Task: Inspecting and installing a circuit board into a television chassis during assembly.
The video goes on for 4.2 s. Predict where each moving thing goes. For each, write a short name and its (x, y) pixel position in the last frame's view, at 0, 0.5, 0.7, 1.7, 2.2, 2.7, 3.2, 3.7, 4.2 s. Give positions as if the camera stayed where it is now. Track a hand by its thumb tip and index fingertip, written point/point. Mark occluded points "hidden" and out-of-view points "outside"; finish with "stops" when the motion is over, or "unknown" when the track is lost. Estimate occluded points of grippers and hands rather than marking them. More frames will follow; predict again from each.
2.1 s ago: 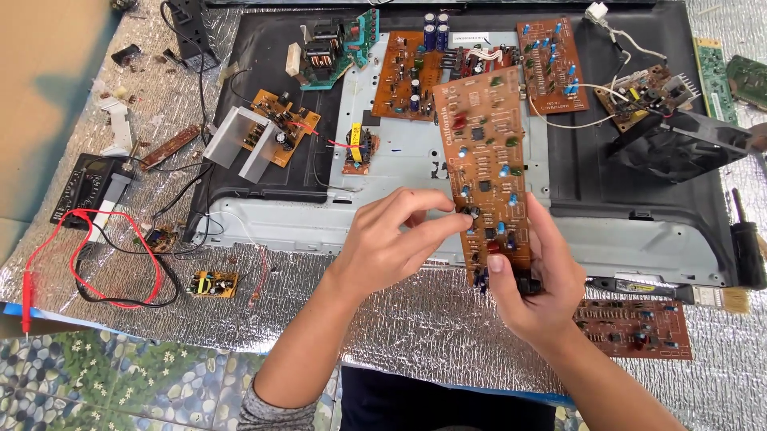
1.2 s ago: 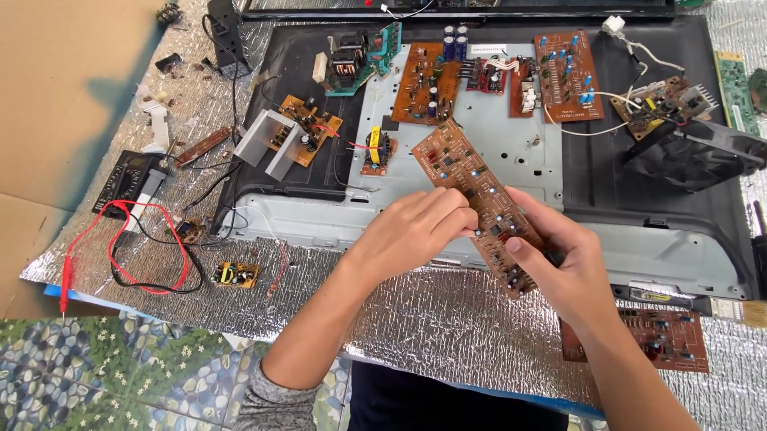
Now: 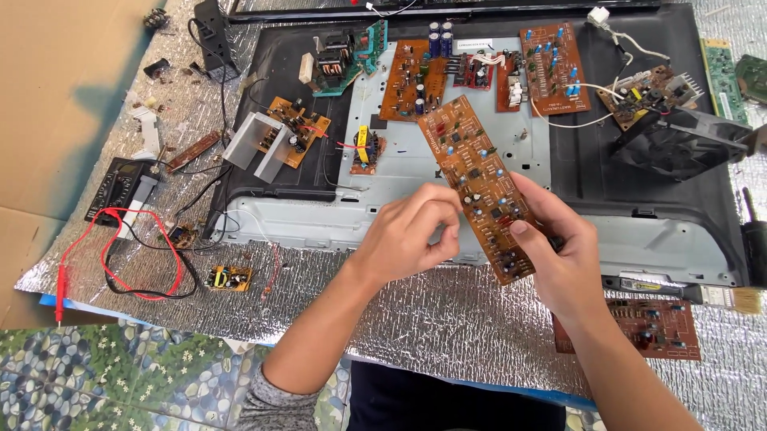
long brown circuit board: (482, 189) (470, 194) (465, 201) (483, 197) (485, 198) (504, 194) (498, 206) (506, 204) (495, 211)
left hand: (454, 222)/(452, 224) (388, 209)/(401, 207) (360, 174)/(260, 171) (467, 238)/(461, 235) (467, 240)/(462, 238) (472, 248)/(458, 230) (471, 250)/(450, 257) (474, 249)/(460, 252) (470, 260)/(450, 258)
right hand: (508, 219)/(508, 171) (509, 234)/(502, 179) (513, 241)/(504, 188) (524, 265)/(539, 213) (529, 268)/(546, 215) (535, 266)/(556, 210) (537, 266)/(554, 221) (539, 267)/(563, 221) (532, 267)/(552, 224)

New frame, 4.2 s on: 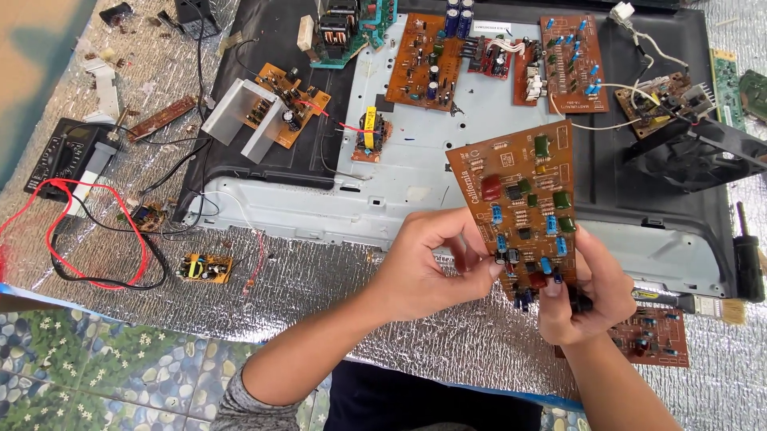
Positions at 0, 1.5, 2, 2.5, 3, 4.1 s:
long brown circuit board: (525, 217) (514, 203) (512, 187) (509, 184) (515, 197) (510, 208)
left hand: (498, 270)/(478, 267) (496, 254)/(481, 255) (494, 240)/(491, 240) (474, 207)/(498, 216) (488, 212)/(497, 214) (489, 210)/(478, 222)
right hand: (556, 278)/(582, 234) (548, 263)/(566, 215) (541, 242)/(553, 187) (540, 234)/(550, 185) (540, 236)/(548, 182) (533, 233)/(531, 187)

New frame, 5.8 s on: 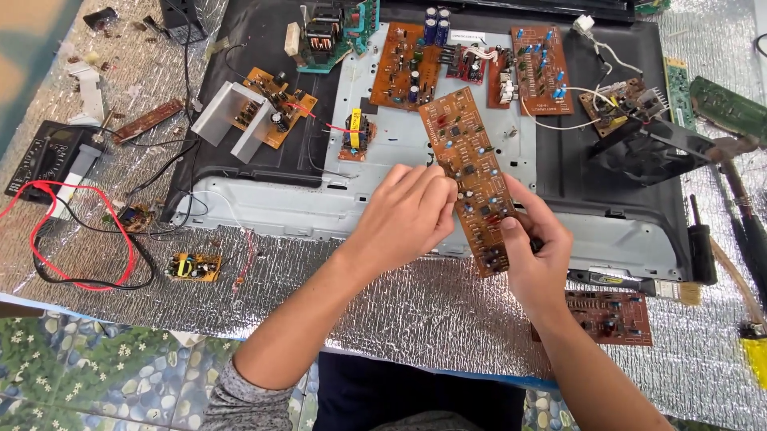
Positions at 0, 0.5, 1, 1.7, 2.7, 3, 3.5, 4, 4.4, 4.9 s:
long brown circuit board: (471, 180) (472, 182) (481, 173) (479, 170) (540, 149) (489, 194) (478, 169) (467, 157) stops
left hand: (449, 200)/(443, 206) (451, 194)/(452, 195) (468, 211)/(473, 211) (472, 208)/(474, 207) (412, 185)/(409, 168) (443, 224)/(424, 133) (465, 205)/(438, 148) (463, 175)/(441, 139) (460, 160)/(446, 129) (371, 137)/(343, 105)
right hand: (504, 215)/(503, 174) (510, 218)/(504, 172) (515, 227)/(521, 181) (511, 232)/(521, 188) (577, 187)/(564, 156) (547, 184)/(512, 181) (577, 171)/(565, 161) (539, 188)/(556, 168) (542, 185)/(564, 152) (541, 190)/(555, 159)

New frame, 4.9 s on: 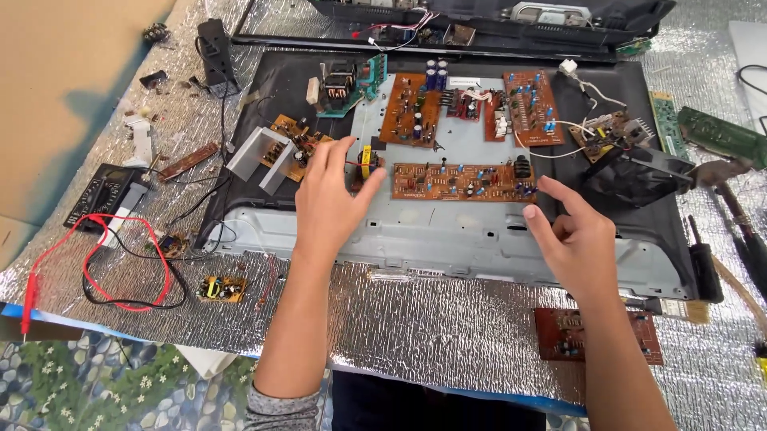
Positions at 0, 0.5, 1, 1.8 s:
small board with yellow transformer: (367, 165) (382, 161) stops
orange board with aluminium heatsinks: (276, 153) (276, 153) (279, 153) (294, 148)
left hand: (379, 168)/(355, 142) (393, 167)/(376, 153) (296, 142)/(237, 121) (314, 161)/(255, 135)

